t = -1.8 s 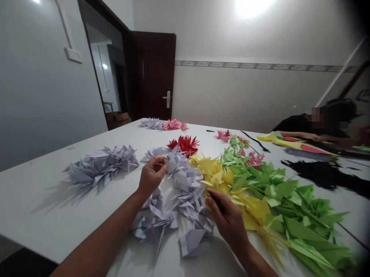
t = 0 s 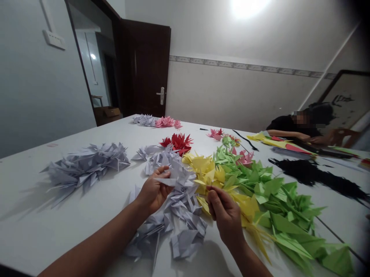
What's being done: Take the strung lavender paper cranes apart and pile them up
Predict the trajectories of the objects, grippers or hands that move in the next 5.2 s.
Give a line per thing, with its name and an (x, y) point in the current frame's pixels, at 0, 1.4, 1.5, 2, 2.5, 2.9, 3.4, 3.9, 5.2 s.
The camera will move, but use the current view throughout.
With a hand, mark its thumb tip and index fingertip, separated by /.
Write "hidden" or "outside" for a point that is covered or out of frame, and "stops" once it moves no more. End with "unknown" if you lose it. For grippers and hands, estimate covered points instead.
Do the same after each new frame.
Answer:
lavender paper crane: (168, 181) (119, 156) (121, 157) (114, 151) hidden hidden hidden hidden hidden
lavender paper crane: hidden hidden hidden hidden hidden (151, 156) (183, 177) (190, 184) (102, 147)
left hand: (169, 174)/(167, 167) (125, 153)/(125, 145) (128, 155)/(129, 149) (124, 158)/(127, 151) (151, 172)/(149, 162) (154, 161)/(152, 158) (186, 183)/(183, 182) (189, 188)/(183, 185) (102, 150)/(94, 147)

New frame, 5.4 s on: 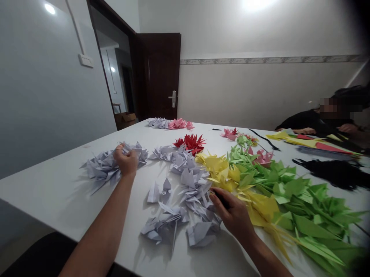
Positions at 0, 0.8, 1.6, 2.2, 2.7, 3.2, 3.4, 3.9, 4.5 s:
lavender paper crane: hidden (172, 150) (207, 177) (202, 174) (210, 181) (213, 185) (209, 182) (140, 145) (133, 146)
left hand: (137, 151)/(128, 142) (169, 151)/(168, 147) (202, 180)/(200, 175) (196, 180)/(201, 181) (208, 197)/(212, 199) (207, 197)/(213, 199) (206, 195)/(212, 199) (138, 146)/(133, 144) (154, 153)/(147, 140)

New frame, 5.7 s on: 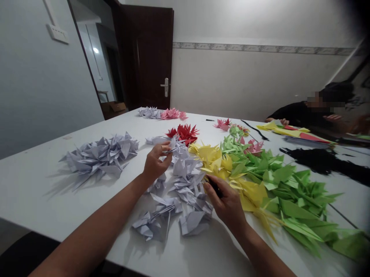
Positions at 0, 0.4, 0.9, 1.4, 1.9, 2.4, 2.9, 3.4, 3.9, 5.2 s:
black pen: (215, 188) (208, 192) (209, 190) (212, 189) (215, 189) (217, 193) (212, 191) (216, 187) (213, 191) (213, 191)
lavender paper crane: (175, 146) (197, 172) (197, 171) (193, 166) (198, 172) (203, 180) (203, 179) (170, 141) (123, 141) hidden
left hand: (172, 154)/(171, 150) (195, 175)/(198, 173) (194, 176)/(198, 175) (189, 163)/(187, 161) (192, 168)/(192, 159) (201, 181)/(204, 167) (200, 181)/(203, 169) (169, 149)/(164, 142) (131, 138)/(124, 133) (188, 170)/(187, 169)
right hand: (207, 185)/(204, 176) (200, 189)/(196, 179) (202, 186)/(197, 181) (213, 182)/(209, 174) (211, 187)/(203, 179) (205, 187)/(199, 187) (205, 187)/(199, 187) (206, 186)/(203, 177) (204, 189)/(201, 181) (204, 188)/(200, 177)

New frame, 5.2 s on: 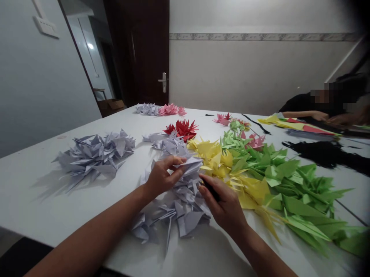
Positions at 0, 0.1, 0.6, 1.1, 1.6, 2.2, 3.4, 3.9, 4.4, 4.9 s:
black pen: (211, 190) (210, 189) (210, 189) (203, 191) (202, 188) (205, 190) hidden hidden hidden hidden
lavender paper crane: (190, 166) (192, 169) (184, 165) (189, 172) (191, 177) (197, 185) (182, 160) (98, 141) hidden hidden
left hand: (184, 168)/(183, 167) (185, 170)/(185, 169) (180, 162)/(179, 161) (187, 170)/(186, 168) (184, 169)/(183, 166) (188, 178)/(193, 177) (181, 159)/(178, 155) (106, 139)/(105, 134) (155, 165)/(157, 158) (173, 157)/(171, 157)
right hand: (201, 186)/(197, 175) (200, 187)/(195, 175) (200, 188)/(199, 178) (196, 193)/(192, 187) (198, 188)/(190, 189) (196, 186)/(200, 192) (199, 185)/(199, 181) (198, 187)/(198, 183) (197, 187)/(198, 183) (195, 191)/(195, 183)

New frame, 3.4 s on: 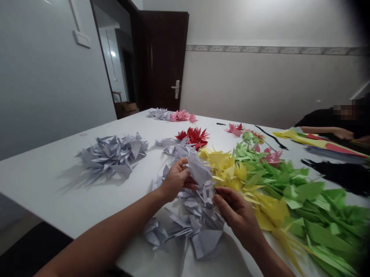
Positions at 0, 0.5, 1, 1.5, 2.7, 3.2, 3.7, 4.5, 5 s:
lavender paper crane: (198, 168) (119, 142) hidden hidden hidden hidden hidden hidden hidden
lavender paper crane: hidden hidden hidden (183, 162) (208, 185) (212, 190) (198, 171) (204, 182) (198, 177)
left hand: (197, 167)/(193, 163) (125, 140)/(126, 136) (168, 170)/(170, 163) (188, 164)/(185, 164) (209, 187)/(206, 183) (210, 192)/(210, 189) (201, 174)/(199, 169) (210, 185)/(210, 183) (200, 175)/(196, 172)

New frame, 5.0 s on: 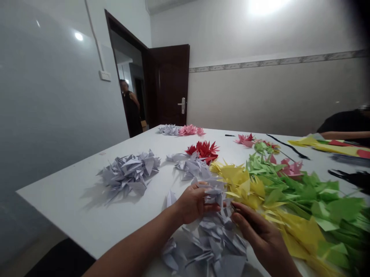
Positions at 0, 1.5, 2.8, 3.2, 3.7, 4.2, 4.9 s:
black pen: hidden hidden (245, 219) (249, 219) (250, 224) (253, 220) (248, 219)
lavender paper crane: hidden (201, 180) (224, 199) (223, 198) (226, 202) (226, 201) (230, 199)
left hand: (215, 190)/(210, 186) (203, 185)/(202, 176) (223, 201)/(222, 197) (221, 201)/(223, 199) (215, 200)/(223, 200) (214, 198)/(224, 198) (221, 206)/(226, 201)
right hand: (233, 216)/(228, 204) (233, 214)/(230, 202) (235, 217)/(228, 203) (242, 219)/(234, 203) (240, 222)/(236, 209) (241, 217)/(235, 205) (238, 216)/(234, 208)

